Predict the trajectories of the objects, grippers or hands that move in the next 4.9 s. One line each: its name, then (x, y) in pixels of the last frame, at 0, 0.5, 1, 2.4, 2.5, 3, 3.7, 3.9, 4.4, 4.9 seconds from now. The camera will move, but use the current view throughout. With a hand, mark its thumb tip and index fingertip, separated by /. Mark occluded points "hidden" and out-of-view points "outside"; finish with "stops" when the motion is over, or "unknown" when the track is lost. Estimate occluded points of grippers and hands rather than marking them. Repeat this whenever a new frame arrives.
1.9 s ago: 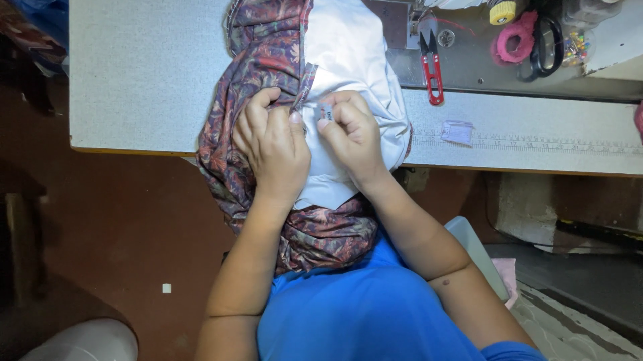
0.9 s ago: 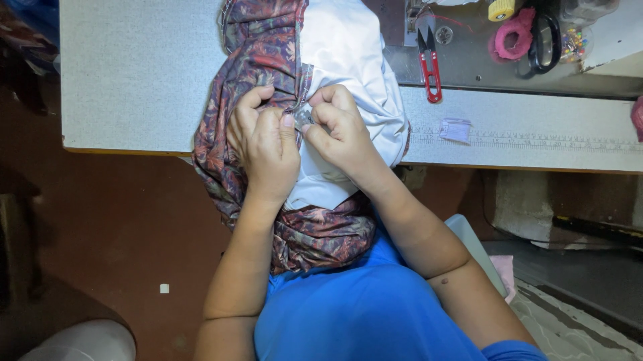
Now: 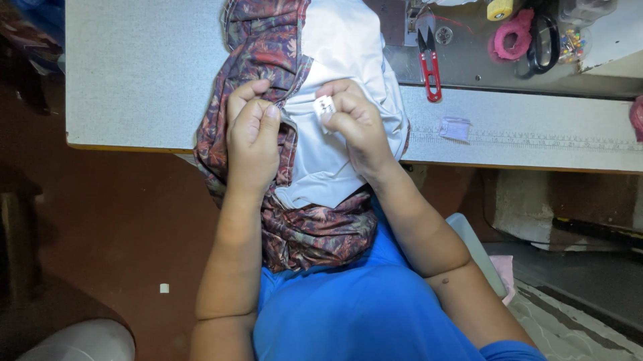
floral patterned and white garment: (301, 130) (305, 131) (302, 135) (301, 137) (301, 138) (301, 139) (305, 135) (307, 129) (318, 146) (304, 130)
double-edge razor blade: (325, 110) (327, 118) (301, 125) (296, 131) (298, 137) (295, 131) (327, 131) (368, 85) (413, 41) (385, 115)
left hand: (271, 106)/(275, 121) (296, 118)/(287, 130) (284, 122)/(281, 134) (271, 122)/(273, 138) (263, 121)/(267, 137) (265, 123)/(270, 137) (275, 81)/(284, 81) (308, 154)/(287, 145) (262, 256)/(285, 213) (286, 222)/(298, 213)
right hand: (325, 117)/(332, 125) (328, 120)/(329, 133) (303, 128)/(311, 139) (297, 138)/(313, 146) (300, 142)/(316, 147) (297, 139)/(312, 146) (327, 139)/(344, 147) (364, 99)/(382, 111) (407, 55)/(430, 74) (385, 126)/(385, 134)

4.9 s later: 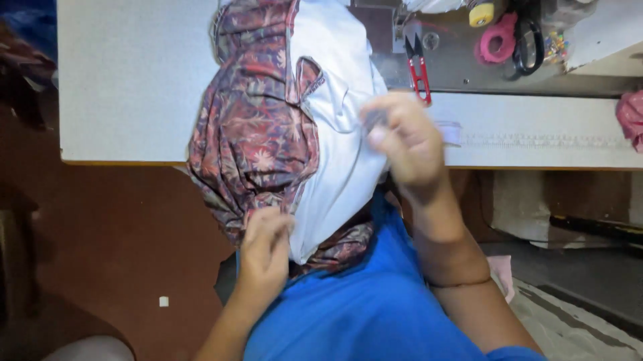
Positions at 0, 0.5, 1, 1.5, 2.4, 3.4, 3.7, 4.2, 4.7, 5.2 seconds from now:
double-edge razor blade: (375, 121) (335, 120) (338, 122) (329, 117) (307, 113) (293, 115) (297, 117) (295, 124) (289, 118) (315, 115)
left hand: (282, 230)/(294, 221) (242, 209)/(231, 181) (317, 122)/(294, 136) (288, 120)/(284, 120) (280, 112)/(281, 123) (275, 112)/(278, 124) (265, 114)/(272, 126) (258, 112)/(266, 127) (258, 111)/(267, 129) (284, 123)/(268, 135)
right hand: (375, 132)/(375, 141) (335, 125)/(348, 135) (338, 125)/(335, 129) (328, 120)/(331, 132) (308, 116)/(316, 130) (295, 122)/(309, 131) (298, 124)/(311, 133) (296, 132)/(309, 138) (291, 128)/(304, 135) (313, 120)/(322, 131)

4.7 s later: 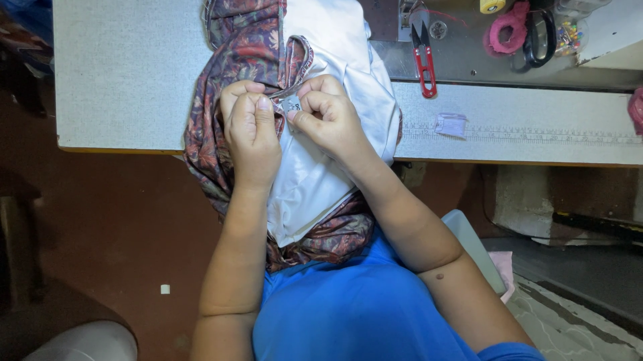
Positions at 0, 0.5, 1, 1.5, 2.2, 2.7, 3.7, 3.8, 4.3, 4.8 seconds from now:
floral patterned and white garment: (294, 132) (297, 132) (291, 132) (289, 137) (290, 137) (290, 136) (290, 138) (291, 137) (284, 139) (284, 140)
double-edge razor blade: (290, 104) (317, 101) (296, 106) (290, 109) (290, 109) (291, 114) (313, 107) (308, 110) (278, 122) (276, 124)
left hand: (258, 96)/(267, 114) (284, 109)/(269, 121) (273, 110)/(268, 119) (268, 108)/(267, 119) (265, 107)/(264, 122) (255, 107)/(258, 122) (281, 118)/(263, 130) (282, 119)/(265, 129) (258, 119)/(256, 129) (256, 118)/(256, 133)
right hand: (292, 115)/(305, 123) (315, 106)/(323, 118) (294, 115)/(307, 126) (292, 116)/(304, 127) (292, 118)/(305, 129) (292, 123)/(306, 131) (313, 112)/(323, 129) (306, 115)/(315, 130) (281, 126)/(290, 138) (278, 130)/(291, 140)

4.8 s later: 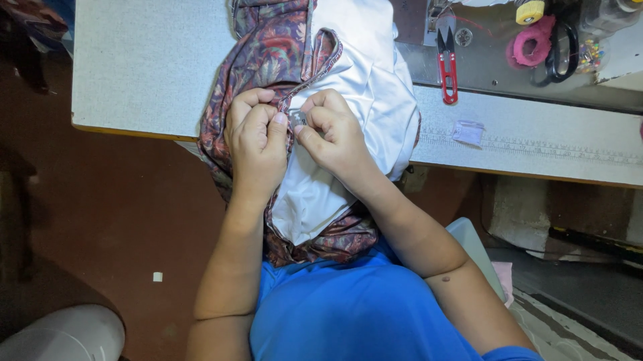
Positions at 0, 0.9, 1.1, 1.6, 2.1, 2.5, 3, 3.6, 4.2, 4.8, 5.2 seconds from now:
double-edge razor blade: (297, 120) (326, 115) (331, 112) (296, 124) (291, 127) (291, 130) (313, 121) (291, 137) (284, 141) stops
left hand: (279, 112)/(277, 128) (265, 113)/(265, 127) (303, 127)/(279, 136) (275, 126)/(269, 134) (275, 126)/(271, 136) (266, 126)/(263, 138) (265, 127)/(264, 135) (273, 139)/(267, 145) (270, 140)/(266, 146) (263, 141)/(261, 147) (254, 143)/(254, 150)
right hand: (299, 127)/(311, 137) (324, 119)/(334, 134) (329, 115)/(335, 132) (296, 129)/(308, 141) (291, 133)/(305, 142) (292, 137)/(309, 145) (310, 127)/(322, 139) (289, 142)/(300, 155) (281, 146)/(300, 156) (285, 146)/(301, 157) (286, 151)/(301, 160)

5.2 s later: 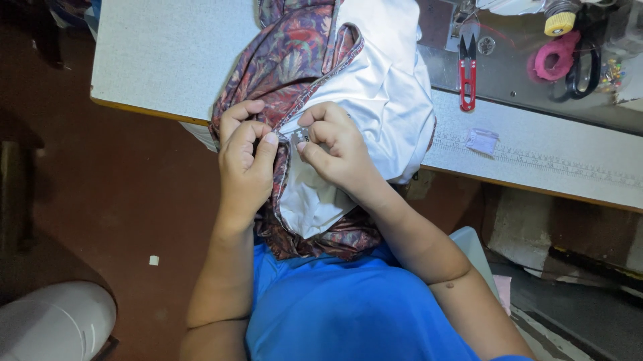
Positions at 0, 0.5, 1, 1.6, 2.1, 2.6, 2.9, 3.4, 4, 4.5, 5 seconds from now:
floral patterned and white garment: (313, 135) (313, 138) (308, 139) (308, 138) (307, 139) (307, 139) (307, 138) (308, 137) (308, 136) (326, 123) (332, 84)
double-edge razor blade: (300, 137) (297, 142) (311, 138) (287, 148) (291, 149) (288, 148) (287, 147) (290, 149) (298, 151) (371, 92) (388, 30)
left hand: (269, 133)/(269, 140) (265, 131)/(265, 138) (287, 143)/(278, 148) (274, 148)/(270, 153) (272, 150)/(268, 157) (273, 150)/(268, 157) (274, 150)/(268, 157) (271, 151)/(267, 158) (267, 149)/(263, 156) (332, 144)/(306, 84) (334, 62)/outside
right hand: (300, 143)/(314, 154) (296, 147)/(312, 154) (307, 144)/(318, 160) (287, 151)/(304, 161) (291, 154)/(308, 164) (288, 155)/(305, 162) (285, 155)/(303, 161) (287, 156)/(306, 164) (295, 159)/(307, 166) (367, 102)/(373, 105) (382, 39)/(393, 54)

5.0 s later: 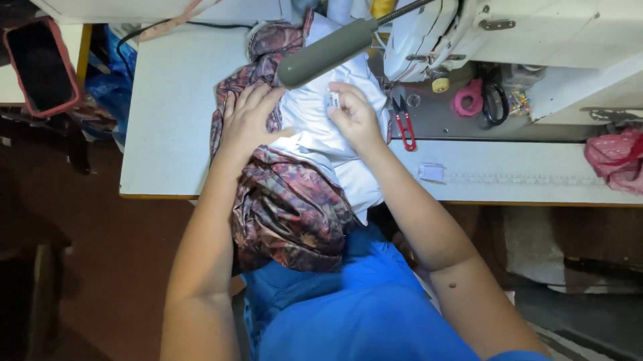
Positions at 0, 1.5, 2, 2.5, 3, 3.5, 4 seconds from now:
floral patterned and white garment: (299, 145) (296, 165) (305, 177) (300, 178) (301, 177) (298, 179) (298, 172)
double-edge razor blade: (334, 101) (354, 149) (351, 172) (369, 105) (308, 106) (308, 114) (340, 131)
left hand: (297, 130)/(284, 89) (271, 270)/(274, 254) (306, 293)/(301, 287) (282, 289)/(291, 276) (338, 239)/(336, 236) (275, 270)/(269, 253) (321, 215)/(305, 177)
right hand: (331, 108)/(342, 117) (354, 154)/(358, 164) (355, 180)/(359, 185) (366, 116)/(364, 120) (305, 110)/(318, 121) (309, 123)/(323, 130) (337, 132)/(337, 134)

